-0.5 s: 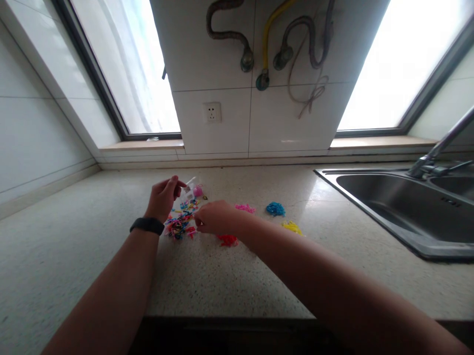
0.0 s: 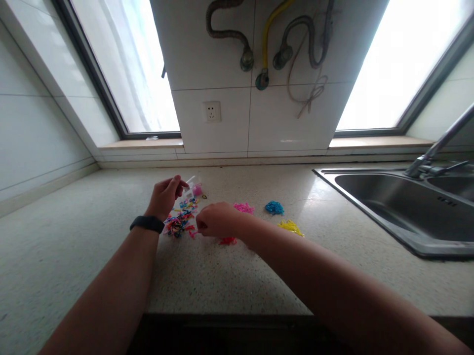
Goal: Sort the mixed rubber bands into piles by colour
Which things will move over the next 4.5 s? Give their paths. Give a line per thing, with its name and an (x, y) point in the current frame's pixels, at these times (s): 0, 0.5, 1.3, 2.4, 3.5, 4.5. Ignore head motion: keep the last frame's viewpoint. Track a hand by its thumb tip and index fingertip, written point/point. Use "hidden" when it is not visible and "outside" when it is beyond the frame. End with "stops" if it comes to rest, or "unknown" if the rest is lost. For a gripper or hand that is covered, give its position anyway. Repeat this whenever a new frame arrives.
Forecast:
pink rubber band: (194, 230) (265, 198) (283, 185) (252, 210) hidden hidden
left hand: (180, 177)/(188, 187) (193, 185)/(195, 196) (195, 188)/(197, 197) (198, 189)/(200, 199) (189, 185)/(194, 194) (192, 205)/(193, 206)
right hand: (202, 230)/(203, 229) (264, 198)/(265, 201) (283, 190)/(285, 196) (256, 212)/(255, 211) (264, 205)/(264, 207) (265, 203)/(265, 206)

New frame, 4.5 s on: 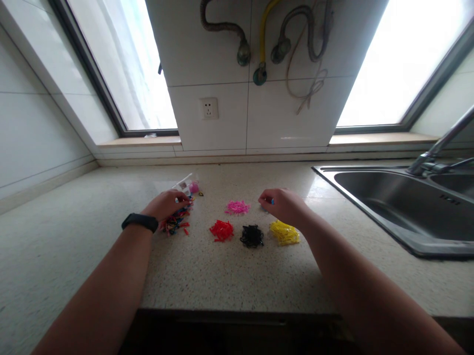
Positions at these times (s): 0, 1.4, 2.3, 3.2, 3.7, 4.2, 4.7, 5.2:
red rubber band: hidden (217, 195) (239, 210) (225, 223) (223, 228) hidden hidden hidden
left hand: (189, 202)/(190, 203) (218, 192)/(215, 193) (232, 213)/(230, 209) (224, 224)/(225, 224) (222, 227)/(222, 226) (211, 205)/(205, 214) (204, 196)/(196, 209) (197, 189)/(197, 202)
right hand: (261, 201)/(261, 203) (261, 203)/(261, 205) (261, 205)/(261, 207) (262, 205)/(261, 207) (261, 205)/(261, 207) (268, 195)/(267, 198) (279, 192)/(278, 195) (276, 194)/(275, 198)

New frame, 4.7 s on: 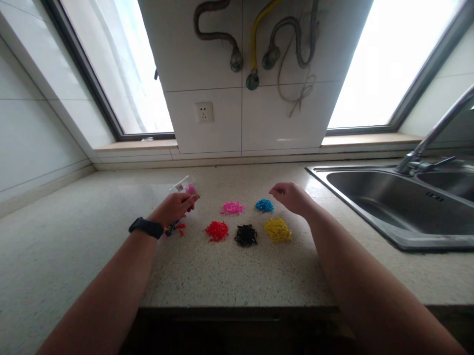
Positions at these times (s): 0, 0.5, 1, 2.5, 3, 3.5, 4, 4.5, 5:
left hand: (199, 197)/(192, 210) (192, 191)/(192, 203) (177, 202)/(174, 204) (177, 216)/(176, 217) (177, 218)/(175, 220) (181, 205)/(180, 205) (181, 208)/(180, 207) (185, 201)/(185, 201) (214, 190)/(213, 189)
right hand: (272, 192)/(271, 195) (269, 194)/(269, 198) (269, 195)/(270, 198) (267, 196)/(268, 200) (267, 197)/(268, 201) (267, 197)/(268, 201) (267, 197)/(268, 201) (266, 198)/(267, 202) (255, 199)/(256, 203)

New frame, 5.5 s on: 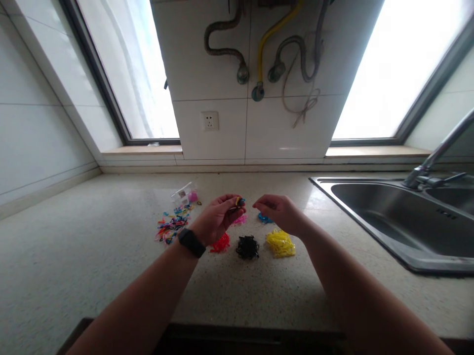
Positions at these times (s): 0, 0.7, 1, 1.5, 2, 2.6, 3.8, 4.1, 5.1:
blue rubber band: (242, 201) (249, 210) (248, 212) (247, 211) (247, 213) (248, 209) (258, 202) (263, 203) (269, 203)
black rubber band: (241, 203) (246, 213) (245, 214) (244, 213) (245, 215) (243, 214) (233, 201) stops
orange rubber band: (238, 200) (243, 210) (242, 211) (241, 212) hidden hidden hidden hidden hidden
left hand: (236, 198)/(239, 197) (240, 208)/(243, 207) (241, 209)/(242, 207) (240, 208)/(241, 206) (239, 210)/(242, 208) (242, 209)/(242, 209) (232, 201)/(232, 200) stops
right hand: (255, 205)/(253, 210) (252, 208)/(251, 213) (249, 213)/(250, 214) (249, 213)/(252, 215) (250, 211)/(252, 214) (251, 210)/(253, 213) (262, 200)/(261, 201) (269, 201)/(267, 200) (275, 200)/(272, 200)

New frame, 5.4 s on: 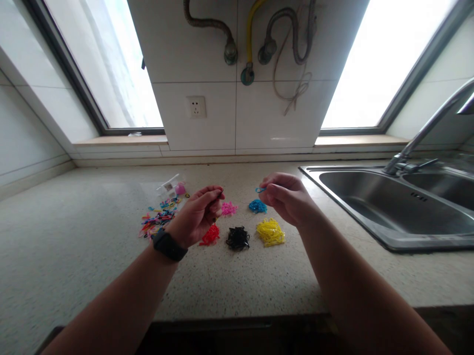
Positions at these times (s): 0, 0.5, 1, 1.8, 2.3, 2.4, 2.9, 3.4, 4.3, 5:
blue rubber band: (260, 190) (252, 190) (257, 201) hidden hidden hidden hidden hidden hidden hidden
black rubber band: (222, 195) (227, 198) (231, 199) (232, 200) (236, 207) (239, 213) (239, 231) hidden hidden hidden
left hand: (221, 192)/(220, 191) (227, 195)/(227, 196) (230, 197)/(228, 198) (231, 199)/(228, 198) (236, 205)/(234, 205) (239, 214)/(237, 212) (239, 231)/(238, 233) (233, 203)/(235, 204) (230, 200)/(230, 199) (229, 200)/(230, 199)
right hand: (266, 187)/(264, 188) (255, 188)/(255, 190) (258, 200)/(258, 202) (246, 191)/(247, 195) (245, 194)/(244, 197) (247, 191)/(246, 194) (245, 193)/(245, 196) (245, 194)/(244, 198) (236, 205)/(238, 205) (239, 203)/(242, 202)

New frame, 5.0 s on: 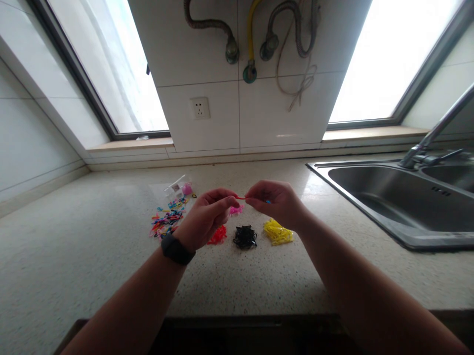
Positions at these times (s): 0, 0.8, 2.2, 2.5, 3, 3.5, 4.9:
left hand: (235, 199)/(235, 198) (235, 202)/(235, 200) (197, 211)/(192, 214) (196, 196)/(196, 199) (189, 189)/(189, 195) (155, 195)/(157, 198) (178, 201)/(179, 200)

